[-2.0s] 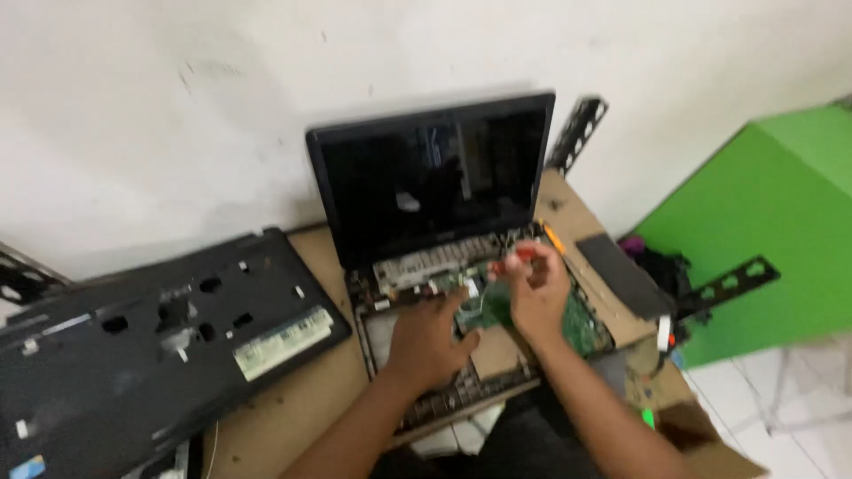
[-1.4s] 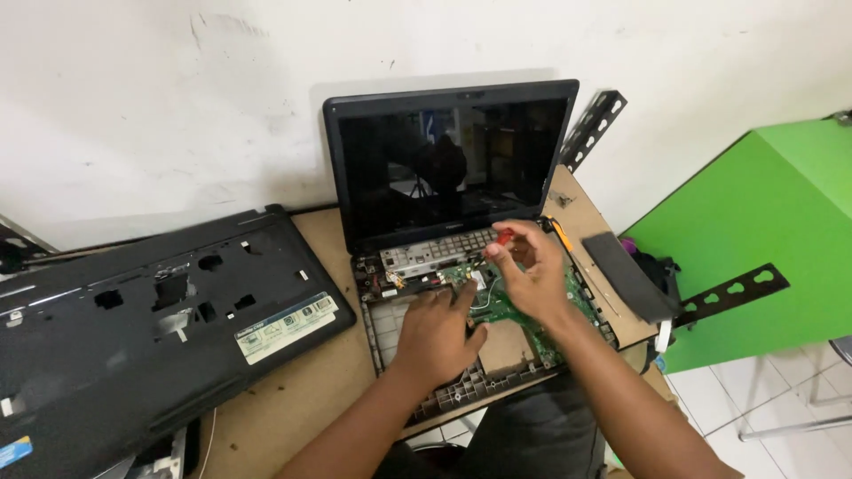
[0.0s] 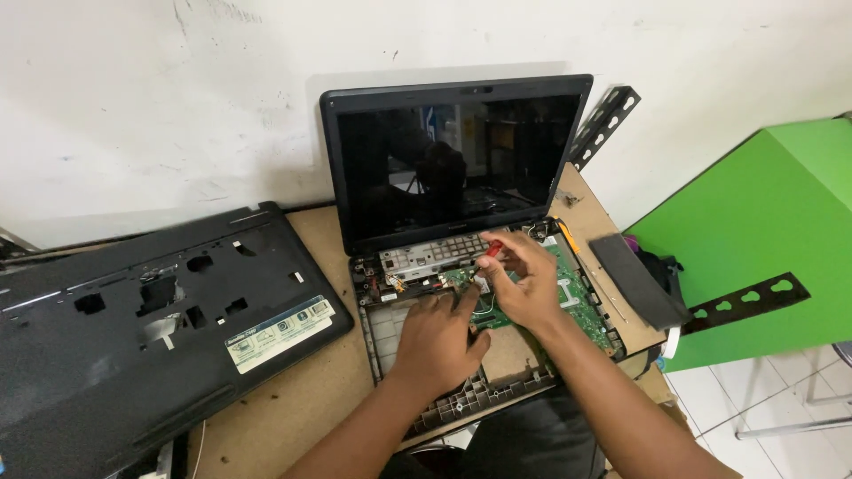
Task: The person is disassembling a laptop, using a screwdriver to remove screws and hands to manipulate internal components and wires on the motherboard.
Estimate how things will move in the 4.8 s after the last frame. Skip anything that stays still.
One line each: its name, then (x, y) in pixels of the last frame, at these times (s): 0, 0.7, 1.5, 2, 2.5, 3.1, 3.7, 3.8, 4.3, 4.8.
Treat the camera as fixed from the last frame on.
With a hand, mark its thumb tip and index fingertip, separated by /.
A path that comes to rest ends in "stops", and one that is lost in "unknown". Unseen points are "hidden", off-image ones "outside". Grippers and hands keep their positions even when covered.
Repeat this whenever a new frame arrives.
left hand: (488, 332)/(477, 286) (488, 333)/(477, 287) (489, 335)/(476, 288) (492, 331)/(477, 290) (528, 255)/(516, 243) (499, 255)/(501, 231) (501, 256)/(508, 230) (499, 256)/(507, 229) (498, 259)/(513, 227) (497, 260)/(513, 225)
right hand: (480, 255)/(481, 236) (483, 253)/(486, 234) (478, 259)/(481, 243) (463, 264)/(482, 260) (486, 256)/(479, 259) (487, 273)/(475, 264) (488, 274)/(477, 260) (490, 274)/(484, 263) (489, 271)/(486, 261) (484, 270)/(482, 258)

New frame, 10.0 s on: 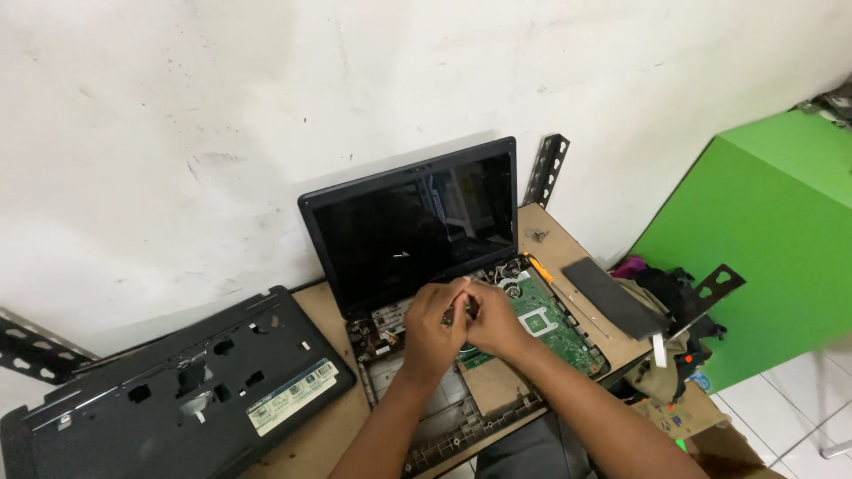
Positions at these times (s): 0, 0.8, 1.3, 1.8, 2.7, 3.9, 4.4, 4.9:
red-handled screwdriver: (465, 301) (455, 301) (461, 298) (462, 299) (458, 300) (450, 306) (451, 306) (444, 308)
left hand: (461, 297)/(466, 275) (464, 295)/(459, 289) (464, 296)/(463, 283) (466, 298)/(461, 286) (467, 303)/(462, 287) (453, 318)/(451, 307) (453, 323)/(446, 324) (440, 325)/(442, 322)
right hand: (454, 314)/(452, 310) (448, 319)/(452, 313) (457, 315)/(466, 321) (456, 313)/(463, 319) (455, 320)/(461, 317) (468, 310)/(473, 309) stops

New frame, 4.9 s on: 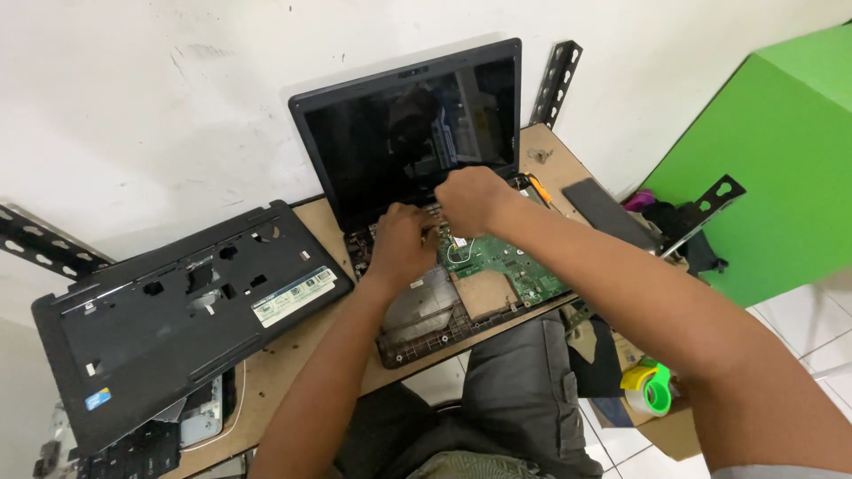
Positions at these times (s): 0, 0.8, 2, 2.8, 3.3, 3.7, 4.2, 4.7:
red-handled screwdriver: (438, 217) (476, 226) (535, 282) (503, 284) (497, 260) (509, 252) (524, 251) (511, 261)
left hand: (433, 232)/(436, 230) (405, 295)/(406, 292) (427, 298)/(428, 301) (441, 279)/(432, 276) (432, 285)/(432, 284) stops
right hand: (450, 214)/(468, 218) (474, 231)/(471, 234) (521, 276)/(534, 281) (490, 288)/(492, 255) (488, 262)/(479, 254) (495, 254)/(484, 243) (513, 256)/(512, 233) (498, 265)/(499, 260)

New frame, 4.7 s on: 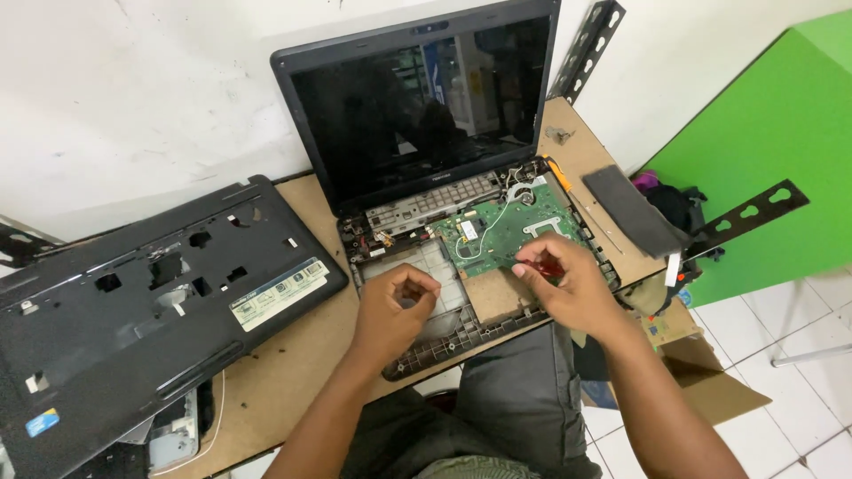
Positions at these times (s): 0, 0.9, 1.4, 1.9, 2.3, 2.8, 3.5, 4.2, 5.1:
red-handled screwdriver: (532, 263) (533, 266) (531, 265) (466, 297) (455, 304) (460, 306) (440, 306) (452, 312) (467, 308)
left hand: (434, 292)/(439, 288) (427, 290)/(434, 292) (425, 289)/(432, 293) (419, 279)/(413, 273) (405, 281)/(398, 273) (405, 286)/(398, 278) (401, 283)/(393, 273) (406, 285)/(394, 280) (412, 283)/(399, 277)
right hand: (517, 267)/(518, 262) (521, 267)/(520, 261) (516, 268)/(514, 263) (448, 296)/(447, 291) (442, 294)/(440, 293) (440, 297)/(441, 294) (431, 301)/(432, 299) (423, 305)/(440, 309) (440, 303)/(445, 294)

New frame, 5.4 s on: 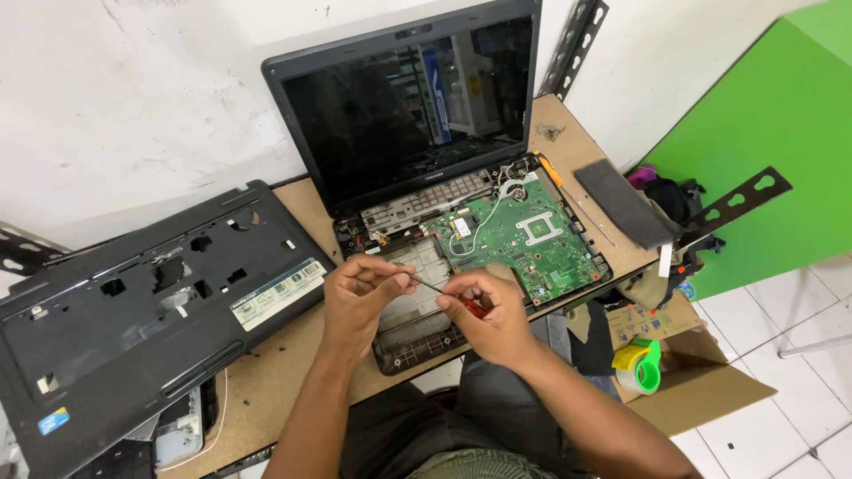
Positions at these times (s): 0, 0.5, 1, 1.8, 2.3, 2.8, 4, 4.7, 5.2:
red-handled screwdriver: (459, 302) (538, 253) (545, 178) (499, 175) (496, 173) (497, 171) (481, 195) (452, 240) (458, 249)
left hand: (407, 277)/(395, 270) (423, 280)/(419, 269) (426, 282)/(429, 279) (426, 283)/(430, 280) (426, 284)/(430, 281) (425, 284)/(429, 282) (421, 283)/(418, 256) (430, 288)/(433, 280) (427, 289)/(434, 283)
right hand: (434, 297)/(438, 288) (504, 244)/(508, 238) (534, 181)/(534, 171) (489, 180)/(490, 181) (486, 176)/(489, 181) (486, 176)/(492, 181) (470, 192)/(473, 202) (440, 236)/(440, 249) (443, 248)/(441, 252)

